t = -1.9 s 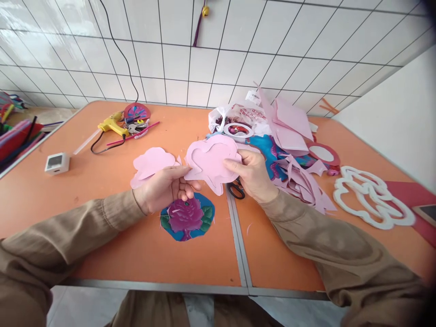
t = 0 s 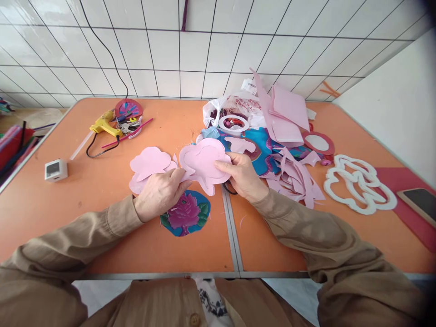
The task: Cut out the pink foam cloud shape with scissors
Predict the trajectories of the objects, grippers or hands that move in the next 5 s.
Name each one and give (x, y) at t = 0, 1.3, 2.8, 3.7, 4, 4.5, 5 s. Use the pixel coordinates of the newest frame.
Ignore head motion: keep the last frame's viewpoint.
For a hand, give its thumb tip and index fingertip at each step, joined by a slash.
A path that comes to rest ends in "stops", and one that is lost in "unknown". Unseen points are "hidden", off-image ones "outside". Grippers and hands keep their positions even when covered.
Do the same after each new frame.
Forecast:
layered pink foam cloud cutout: (205, 163) (204, 169) (198, 163) stops
left hand: (190, 181)/(182, 182) (182, 157)/(177, 178) (181, 159)/(179, 171) (178, 156)/(177, 168) (179, 157)/(178, 170) (180, 159)/(178, 170) (170, 152)/(178, 171)
right hand: (211, 164)/(216, 165) (209, 168)/(208, 168) (219, 160)/(213, 173) (214, 158)/(213, 177) (208, 166)/(213, 175) (214, 158)/(214, 175) (215, 156)/(215, 175)

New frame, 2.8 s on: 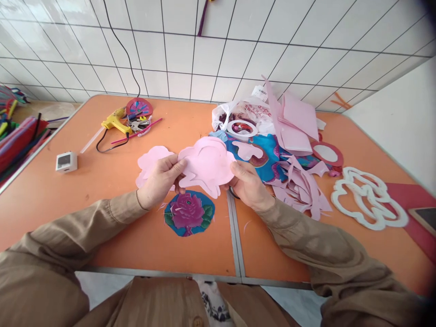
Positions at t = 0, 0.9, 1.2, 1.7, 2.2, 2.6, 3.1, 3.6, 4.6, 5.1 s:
layered pink foam cloud cutout: (207, 164) (204, 159) (204, 161) (204, 162) (205, 162) (205, 162) (202, 157) (202, 157) (208, 165) (198, 168)
left hand: (191, 159)/(187, 171) (188, 157)/(185, 169) (188, 158)/(186, 170) (190, 159)/(186, 170) (181, 152)/(186, 171) (198, 169)/(192, 186) (196, 169)/(195, 188) (197, 167)/(195, 184) (187, 171)/(195, 179) (191, 163)/(192, 170)
right hand: (229, 163)/(221, 176) (224, 161)/(220, 180) (217, 168)/(221, 178) (223, 160)/(222, 178) (225, 159)/(222, 178) (225, 159)/(224, 177) (219, 168)/(219, 183) (214, 176)/(215, 192) (215, 175)/(218, 192) (211, 182)/(216, 198)

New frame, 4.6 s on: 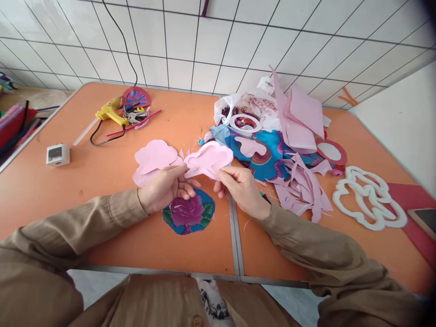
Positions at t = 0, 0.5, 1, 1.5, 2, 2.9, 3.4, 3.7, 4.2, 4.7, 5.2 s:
layered pink foam cloud cutout: (209, 161) (199, 165) (200, 174) (203, 183) (203, 183) (209, 205) (210, 204) (207, 195) (202, 188) stops
left hand: (187, 167)/(195, 176) (191, 159)/(192, 166) (200, 169)/(200, 169) (206, 177)/(206, 176) (205, 179)/(206, 179) (210, 201)/(196, 204) (208, 180)/(191, 195) (203, 173)/(187, 188) (196, 167)/(183, 181) (193, 167)/(183, 180) (197, 167)/(184, 181)
right hand: (216, 172)/(219, 190) (212, 179)/(217, 196) (220, 169)/(216, 161) (218, 172)/(215, 165) (217, 170)/(216, 168) (213, 178)/(211, 186) (212, 174)/(211, 183) (216, 172)/(233, 186) (221, 173)/(210, 167) (219, 172)/(215, 172) (218, 174)/(217, 182)

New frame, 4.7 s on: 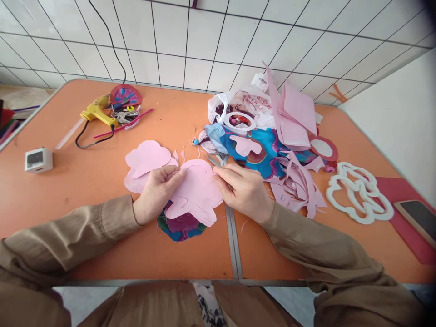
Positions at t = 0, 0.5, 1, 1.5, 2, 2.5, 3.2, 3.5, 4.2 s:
layered pink foam cloud cutout: (196, 191) (197, 192) (199, 176) (206, 164) (208, 161) (208, 160) (205, 165) (204, 165) (201, 162)
right hand: (215, 174)/(210, 174) (214, 176)/(213, 184) (220, 165)/(222, 174) (226, 158)/(227, 167) (228, 157)/(230, 165) (228, 157)/(230, 165) (226, 161)/(228, 169) (227, 161)/(227, 169) (235, 152)/(225, 166)

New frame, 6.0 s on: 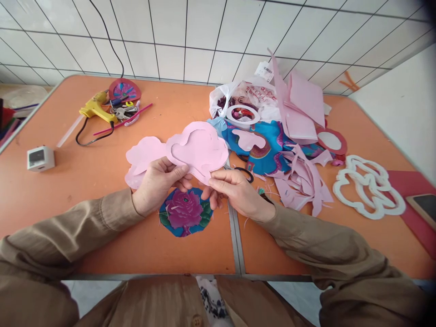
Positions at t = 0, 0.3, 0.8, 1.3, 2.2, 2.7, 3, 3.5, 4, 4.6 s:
layered pink foam cloud cutout: (198, 150) (200, 152) (198, 150) (198, 151) (202, 159) (202, 163) (202, 164) (203, 168) (201, 172) (208, 195)
left hand: (197, 166)/(188, 170) (197, 168)/(189, 171) (197, 168)/(189, 172) (197, 168)/(190, 172) (199, 174)/(191, 180) (201, 176)/(192, 184) (195, 165)/(194, 183) (189, 157)/(188, 159) (190, 153)/(178, 171) (201, 171)/(189, 186)
right hand: (203, 179)/(207, 195) (203, 177)/(205, 191) (203, 182)/(207, 187) (203, 177)/(207, 189) (216, 164)/(216, 164) (216, 163)/(223, 173) (218, 162)/(226, 173) (216, 164)/(220, 172) (216, 165)/(219, 171) (213, 170)/(207, 164)

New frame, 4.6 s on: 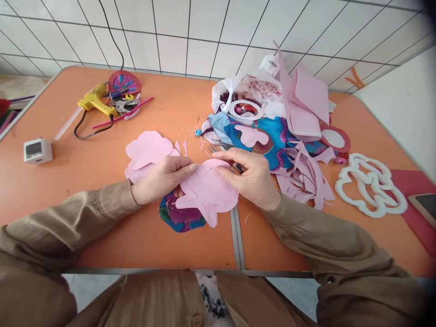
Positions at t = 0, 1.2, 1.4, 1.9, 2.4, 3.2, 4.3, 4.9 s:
layered pink foam cloud cutout: (210, 190) (211, 182) (209, 182) (213, 177) (215, 173) (216, 179) (213, 174) (204, 157)
right hand: (215, 165)/(209, 159) (220, 159)/(218, 163) (219, 159)/(217, 162) (224, 153)/(222, 157) (226, 153)/(224, 157) (226, 155)/(225, 159) (242, 143)/(221, 152) (230, 151)/(220, 156)

